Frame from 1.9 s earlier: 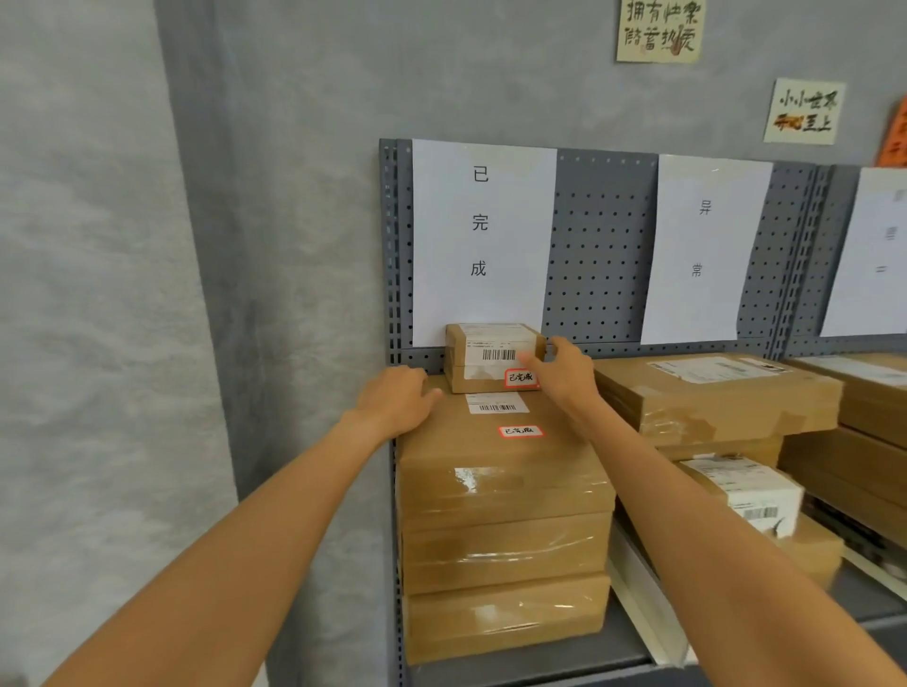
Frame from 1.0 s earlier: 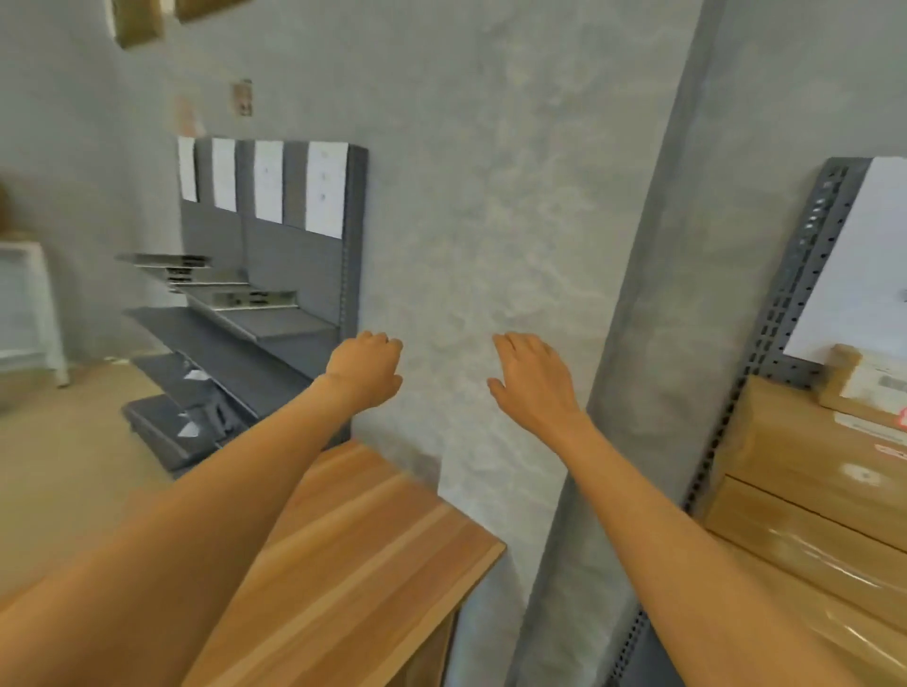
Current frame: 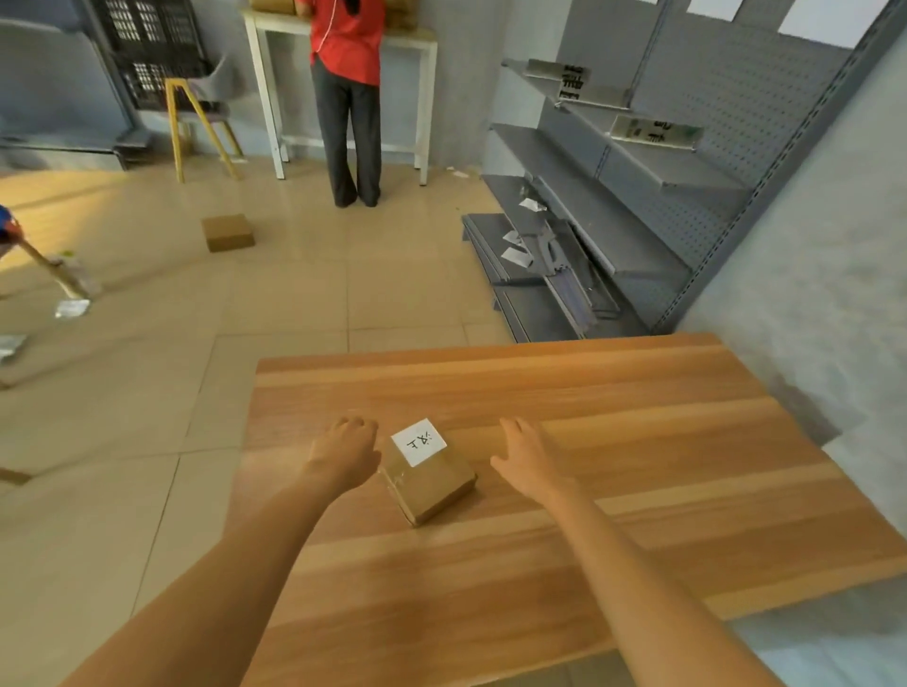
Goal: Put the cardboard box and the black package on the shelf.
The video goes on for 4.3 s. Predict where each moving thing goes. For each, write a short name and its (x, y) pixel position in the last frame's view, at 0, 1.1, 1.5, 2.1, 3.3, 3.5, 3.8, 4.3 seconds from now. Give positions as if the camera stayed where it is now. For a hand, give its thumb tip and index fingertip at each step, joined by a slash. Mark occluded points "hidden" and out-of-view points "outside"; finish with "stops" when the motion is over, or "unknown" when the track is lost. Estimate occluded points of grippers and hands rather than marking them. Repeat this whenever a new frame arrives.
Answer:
flat cardboard box with white labels: (425, 470) (428, 461) (440, 426) (450, 327) (867, 451) outside hidden hidden
left hand: (377, 446)/(371, 424) (383, 514)/(373, 495) (400, 462)/(386, 404) (402, 315)/(398, 309) (610, 366)/(628, 337) (720, 428)/(745, 410) outside unknown
right hand: (493, 450)/(504, 413) (450, 481)/(466, 473) (477, 402)/(485, 414) (523, 295)/(504, 328) outside/(878, 483) outside unknown

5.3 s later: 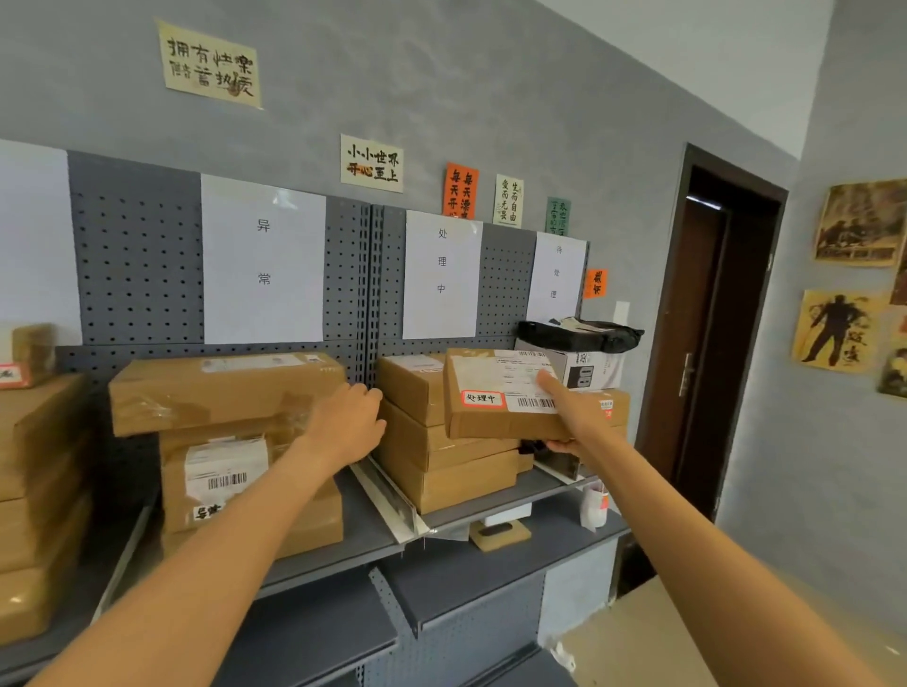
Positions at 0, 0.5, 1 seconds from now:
flat cardboard box with white labels: (507, 395) (480, 342) (457, 331)
left hand: (387, 408)/(380, 392) (394, 363)/(386, 351) (392, 348)/(381, 339)
right hand: (540, 371)/(547, 393) (509, 328)/(509, 342) (479, 319)/(479, 332)

